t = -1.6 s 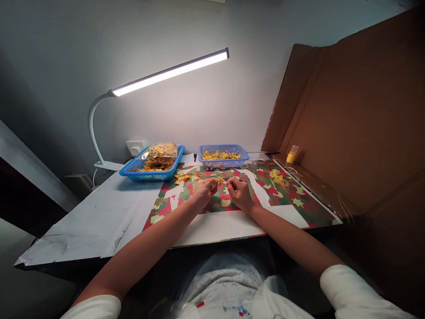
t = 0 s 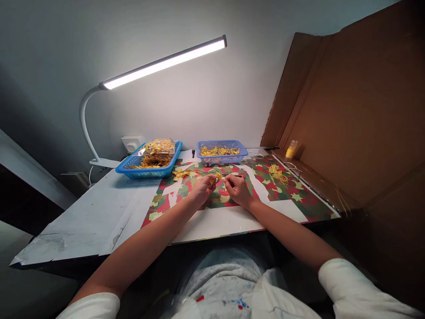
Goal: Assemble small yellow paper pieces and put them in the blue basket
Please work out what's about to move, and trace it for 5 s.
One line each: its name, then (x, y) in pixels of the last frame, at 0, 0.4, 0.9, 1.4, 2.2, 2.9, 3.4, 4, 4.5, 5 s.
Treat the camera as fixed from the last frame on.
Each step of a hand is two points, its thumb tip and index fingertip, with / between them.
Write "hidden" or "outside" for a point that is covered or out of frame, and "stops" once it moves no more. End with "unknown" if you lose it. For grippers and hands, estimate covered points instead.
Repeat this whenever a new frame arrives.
left hand: (216, 176)/(213, 177) (218, 177)/(214, 178) (217, 177)/(214, 177) (216, 177)/(214, 178) (220, 178)/(214, 181) (222, 178)/(216, 180) (224, 182)/(219, 180) (222, 178)/(218, 181) stops

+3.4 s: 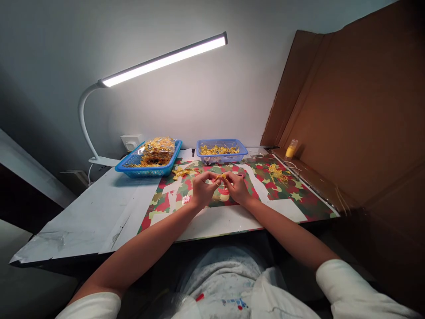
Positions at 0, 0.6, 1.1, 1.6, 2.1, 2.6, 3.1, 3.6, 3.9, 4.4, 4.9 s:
right hand: (222, 177)/(222, 182) (225, 181)/(227, 186) (227, 182)/(230, 188) (229, 182)/(231, 189) (228, 182)/(232, 188) (229, 182)/(232, 188) (227, 183)/(233, 188) (228, 182)/(232, 188) (227, 183)/(234, 187) (225, 182)/(230, 188) (224, 180)/(224, 184)

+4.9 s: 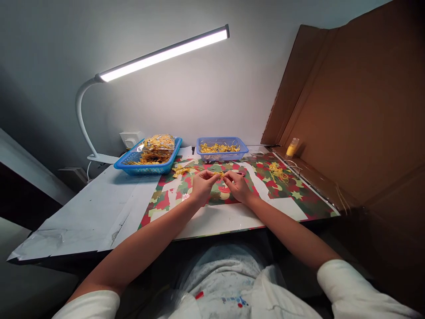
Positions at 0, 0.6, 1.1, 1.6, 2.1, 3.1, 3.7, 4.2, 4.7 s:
small yellow paper piece with string: (221, 175) (219, 178) (216, 174) (219, 174) (217, 173) stops
left hand: (222, 175)/(215, 178) (220, 176)/(218, 178) (214, 174)/(214, 175) (218, 176)/(217, 177) (217, 174)/(212, 178) (217, 171)/(210, 176) (216, 171)/(209, 175) (214, 171)/(208, 174) (216, 174)/(210, 178)
right hand: (224, 178)/(224, 183) (219, 176)/(218, 178) (221, 179)/(219, 178) (222, 175)/(218, 177) (229, 168)/(226, 170) (224, 170)/(222, 174) (225, 171)/(226, 176) (239, 159)/(239, 164) (249, 140)/(246, 144)

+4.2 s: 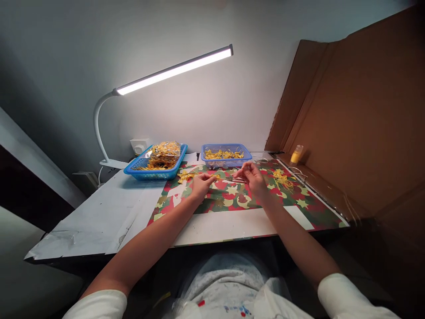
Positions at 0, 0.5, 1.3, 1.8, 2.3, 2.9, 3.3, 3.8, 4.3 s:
small yellow paper piece with string: (217, 177) (218, 180) (217, 180) (218, 180) (224, 182) (227, 186) stops
left hand: (217, 176)/(212, 180) (220, 180)/(213, 184) (218, 179)/(213, 183) (219, 178)/(214, 182) (225, 182)/(224, 184) (229, 192)/(226, 187) stops
right hand: (242, 166)/(242, 170) (252, 147)/(249, 151) (261, 148)/(255, 153) (264, 158)/(259, 162) (233, 178)/(231, 180) (275, 160)/(276, 162) (268, 163)/(270, 166) (232, 193)/(232, 196) (232, 193)/(233, 197)

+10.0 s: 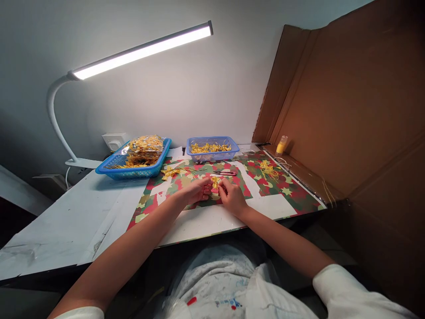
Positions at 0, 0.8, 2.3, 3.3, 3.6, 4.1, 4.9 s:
small yellow paper piece with string: (215, 182) (217, 182) (221, 181) (225, 177) stops
right hand: (220, 187)/(218, 189) (223, 186)/(221, 188) (225, 185)/(225, 188) (228, 182)/(226, 183) (227, 182)/(225, 185) stops

